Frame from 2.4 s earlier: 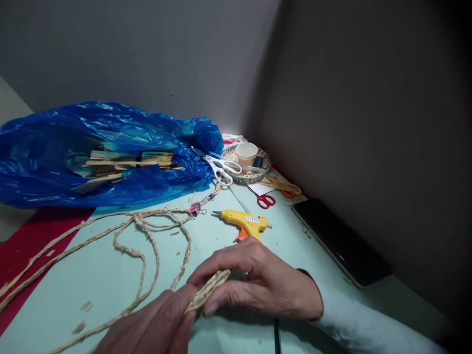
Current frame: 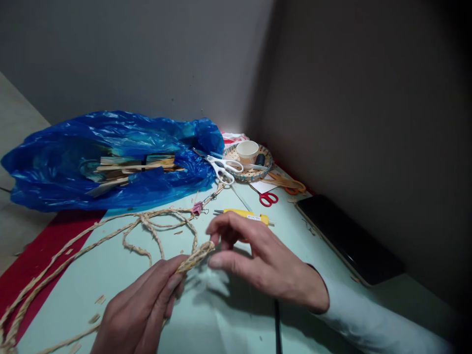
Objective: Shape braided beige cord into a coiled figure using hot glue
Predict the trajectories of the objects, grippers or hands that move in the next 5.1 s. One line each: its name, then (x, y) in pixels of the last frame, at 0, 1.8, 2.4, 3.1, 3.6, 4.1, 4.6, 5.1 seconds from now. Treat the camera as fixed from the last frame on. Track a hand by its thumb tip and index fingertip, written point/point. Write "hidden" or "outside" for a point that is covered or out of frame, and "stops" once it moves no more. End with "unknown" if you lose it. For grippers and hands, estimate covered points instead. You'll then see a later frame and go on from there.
braided beige cord: (195, 259) (200, 272) (200, 277) (195, 275) (197, 271) (199, 268) (196, 270) (196, 270)
left hand: (174, 281)/(186, 263) (165, 261)/(156, 300) (189, 270)/(195, 276) (212, 280)/(205, 302) unknown
right hand: (208, 253)/(210, 245) (207, 270)/(207, 255) (205, 275)/(202, 268) (198, 271)/(203, 286) (216, 229)/(227, 246) (191, 276)/(208, 271) (193, 273)/(204, 272) (191, 279)/(202, 271)

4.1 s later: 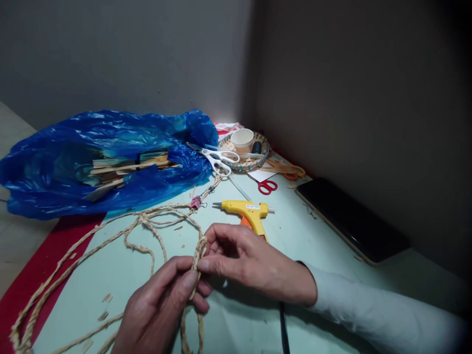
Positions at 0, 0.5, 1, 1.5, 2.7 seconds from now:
braided beige cord: (197, 262) (195, 263) (195, 264) (193, 262) (152, 257)
right hand: (188, 270)/(206, 264) (191, 267)/(203, 265) (189, 273)/(201, 265) (185, 276)/(199, 250) (247, 234)/(265, 237)

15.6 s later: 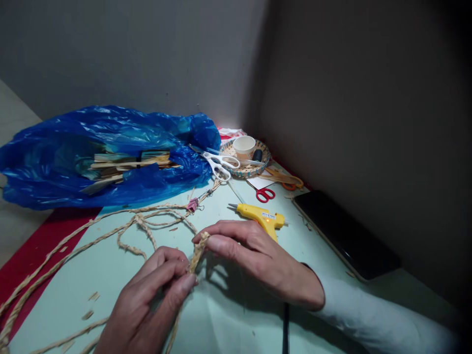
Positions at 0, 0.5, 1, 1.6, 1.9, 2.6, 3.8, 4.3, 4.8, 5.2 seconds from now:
braided beige cord: (196, 258) (205, 262) (208, 261) (199, 260) (199, 256) (189, 245) outside (66, 195) (146, 202) (164, 214)
left hand: (191, 274)/(194, 287) (198, 274)/(205, 303) (204, 275)/(206, 309) (197, 266)/(201, 296) (194, 262)/(199, 292) (180, 262)/(186, 274) outside (63, 196)/(80, 177) (150, 212)/(152, 195) (168, 229)/(169, 236)
right hand: (200, 242)/(194, 253) (206, 236)/(197, 259) (202, 267)/(206, 279) (192, 288)/(185, 263) (204, 259)/(210, 260) (207, 237)/(226, 268) (212, 267)/(211, 251) outside outside (189, 223)/(202, 230)

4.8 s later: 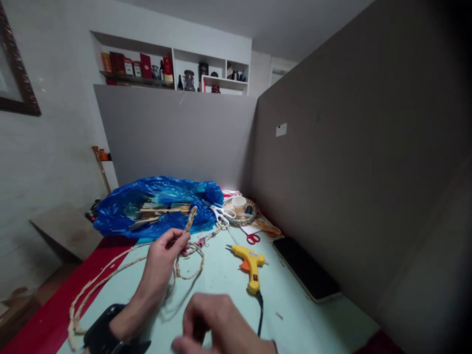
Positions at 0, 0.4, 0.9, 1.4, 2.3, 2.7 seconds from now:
braided beige cord: (187, 227) (197, 231) (203, 243) (211, 243) (206, 251) (207, 252)
left hand: (190, 231)/(188, 225) (199, 237)/(196, 244) (197, 253)/(198, 255) (198, 260)/(206, 255) (196, 257)/(203, 261) (197, 257)/(202, 258)
right hand: (174, 331)/(189, 326) (209, 233)/(212, 244) (211, 231)/(220, 251) (202, 243)/(206, 248) (214, 242)/(211, 245) (223, 223)/(221, 226)

